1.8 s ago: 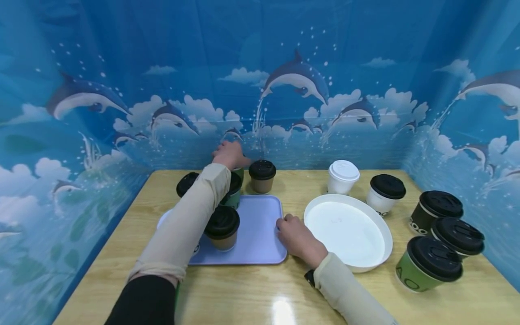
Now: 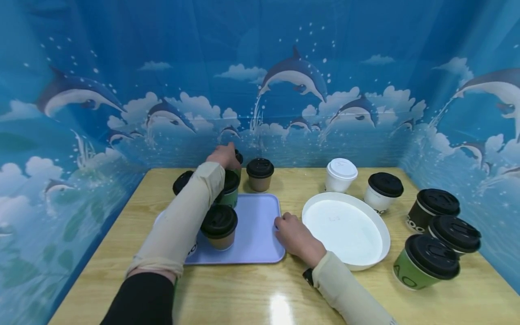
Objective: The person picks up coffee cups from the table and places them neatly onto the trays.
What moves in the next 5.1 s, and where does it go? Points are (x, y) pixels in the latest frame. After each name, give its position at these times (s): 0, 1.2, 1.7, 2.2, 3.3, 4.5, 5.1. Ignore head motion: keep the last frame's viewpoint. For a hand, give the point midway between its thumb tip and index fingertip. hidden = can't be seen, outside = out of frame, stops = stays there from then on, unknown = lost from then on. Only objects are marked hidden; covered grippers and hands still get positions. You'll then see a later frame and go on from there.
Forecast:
green coffee cup with black lid: (236, 166) (233, 160) (235, 151) (236, 147) (264, 167) (266, 187) (264, 191)
left hand: (235, 156) (239, 148) (242, 138) (246, 133) (277, 154) (277, 176) (275, 178)

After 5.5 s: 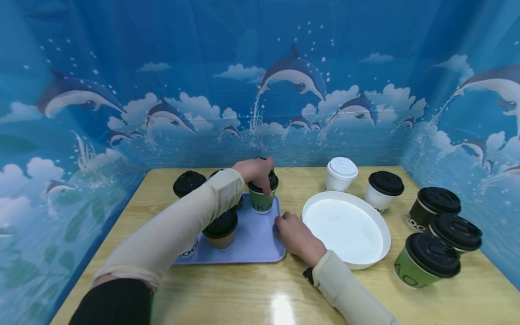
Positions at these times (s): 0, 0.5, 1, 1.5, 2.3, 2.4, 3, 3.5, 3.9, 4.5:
brown coffee cup with black lid: (262, 172) (262, 172) (262, 172) (262, 172) (262, 172) (262, 172) (262, 169) (261, 168) (260, 167) (268, 142)
left hand: (273, 179) (273, 179) (277, 163) (272, 155) (269, 157) (268, 159) (264, 166) (260, 166) (261, 166) (269, 127)

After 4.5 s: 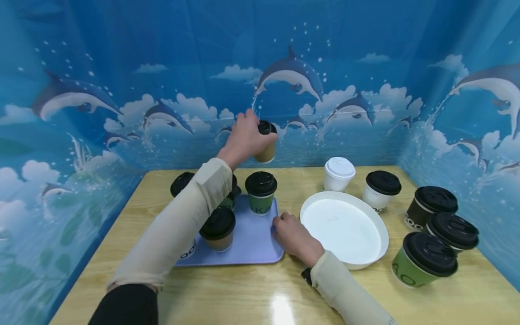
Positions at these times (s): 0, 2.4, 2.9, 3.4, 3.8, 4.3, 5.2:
brown coffee cup with black lid: (265, 143) (273, 216) (271, 218) (267, 226) (266, 228) (264, 231) (261, 231)
left hand: (266, 128) (276, 203) (274, 205) (273, 212) (272, 213) (270, 216) (268, 220)

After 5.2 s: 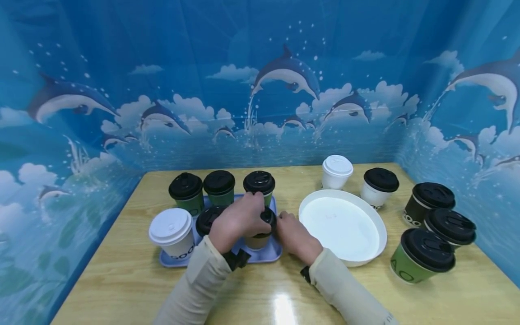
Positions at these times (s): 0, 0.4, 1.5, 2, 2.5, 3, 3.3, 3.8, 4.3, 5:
green coffee cup with black lid: (420, 257) (420, 257) (420, 257) (420, 257) (412, 257) (414, 256) (415, 241) (390, 222) (373, 217) (353, 209)
left hand: (266, 219) (264, 218) (294, 206) (315, 224) (304, 226) stops
right hand: (275, 229) (275, 228) (323, 224) (413, 229) (410, 237) (408, 233) (410, 222) (385, 207) (368, 203) (348, 196)

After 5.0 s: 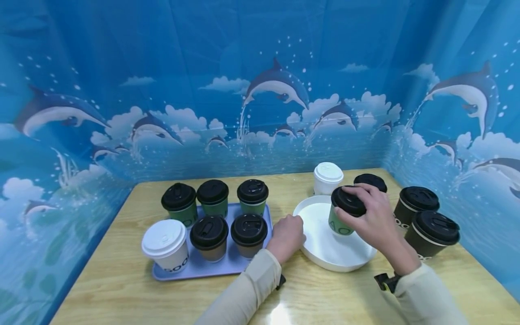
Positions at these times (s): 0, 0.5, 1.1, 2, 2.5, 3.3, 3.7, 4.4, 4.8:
green coffee cup with black lid: (345, 211) (341, 210) (336, 203) (331, 202) (334, 204) (333, 204) (334, 204) (333, 201) (329, 200)
right hand: (340, 200) (334, 198) (330, 191) (325, 190) (328, 191) (327, 193) (328, 192) (329, 187) (324, 186)

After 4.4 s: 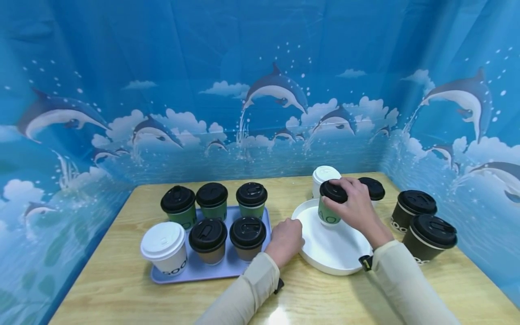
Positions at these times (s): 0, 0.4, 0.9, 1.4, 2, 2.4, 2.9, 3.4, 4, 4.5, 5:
right hand: (327, 189) (323, 189) (325, 188) (327, 188) (325, 188) (327, 188) (327, 187) (329, 169) (327, 159) (326, 165) (322, 169)

